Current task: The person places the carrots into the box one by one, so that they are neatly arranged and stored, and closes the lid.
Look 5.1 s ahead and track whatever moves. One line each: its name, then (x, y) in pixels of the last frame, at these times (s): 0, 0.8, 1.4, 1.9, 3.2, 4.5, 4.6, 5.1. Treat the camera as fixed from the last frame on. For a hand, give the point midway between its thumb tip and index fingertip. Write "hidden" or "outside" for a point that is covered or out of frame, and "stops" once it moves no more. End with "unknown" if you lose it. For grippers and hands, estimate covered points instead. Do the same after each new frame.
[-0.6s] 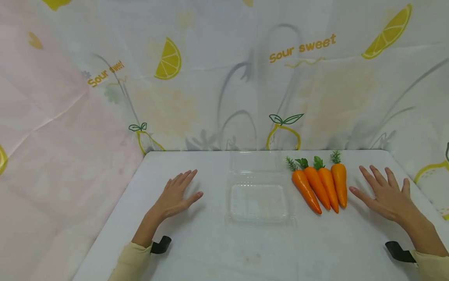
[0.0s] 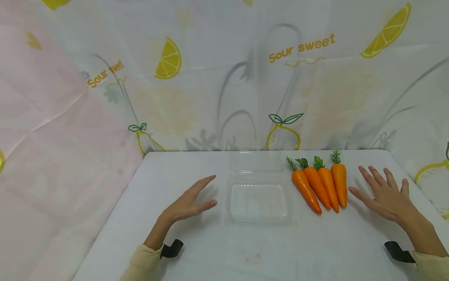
left hand: (211, 189) (221, 193) stops

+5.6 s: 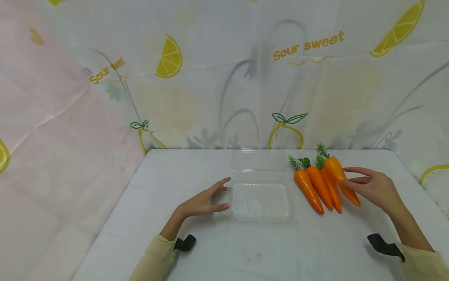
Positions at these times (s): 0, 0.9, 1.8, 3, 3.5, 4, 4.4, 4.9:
orange carrot with feathery green top: (340, 178) (310, 179) (280, 188) (262, 201) (261, 205) (261, 209) stops
right hand: (340, 177) (309, 177) (278, 188) (258, 201) (257, 207) (258, 210) (259, 212) (259, 207)

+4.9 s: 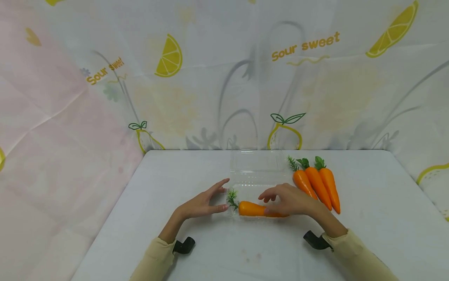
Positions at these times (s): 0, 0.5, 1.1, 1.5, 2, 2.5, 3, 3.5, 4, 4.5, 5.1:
right hand: (258, 207) (268, 196) (287, 187) (301, 183) (315, 182) (322, 180) (325, 181) (327, 182) (328, 182) (331, 182) (326, 177)

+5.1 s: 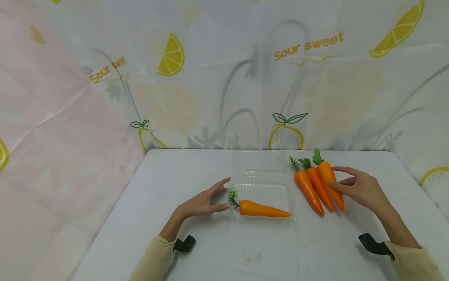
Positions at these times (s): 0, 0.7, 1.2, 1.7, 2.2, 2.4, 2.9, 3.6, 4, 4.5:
slim orange carrot with broad leaves: (330, 183) (310, 178) (295, 178) (281, 182) (271, 185) (268, 188) (264, 195) (262, 198) stops
right hand: (328, 178) (308, 175) (291, 175) (277, 178) (267, 183) (263, 187) (258, 194) (257, 198) stops

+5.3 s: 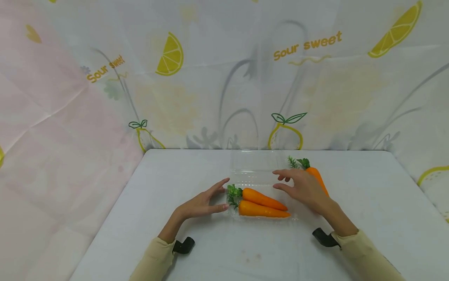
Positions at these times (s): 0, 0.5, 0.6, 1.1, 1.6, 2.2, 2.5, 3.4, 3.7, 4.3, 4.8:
deep orange carrot with broad leaves: (319, 180) (319, 180) (319, 180) (319, 180) (319, 180) (319, 180) (326, 186) (329, 186) (328, 186) (328, 186) (325, 180)
right hand: (271, 182) (283, 179) (285, 179) (292, 180) (299, 179) (306, 180) (309, 180) (314, 184) (315, 184) (316, 185) (314, 179)

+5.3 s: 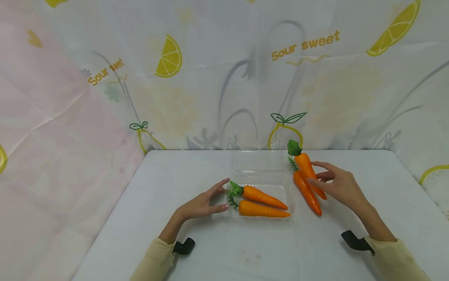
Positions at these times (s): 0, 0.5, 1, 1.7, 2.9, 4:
deep orange carrot with broad leaves: (309, 174) (302, 171) (294, 169) (282, 171) (266, 180) (263, 190)
right hand: (307, 173) (301, 170) (293, 170) (281, 172) (263, 181) (258, 191)

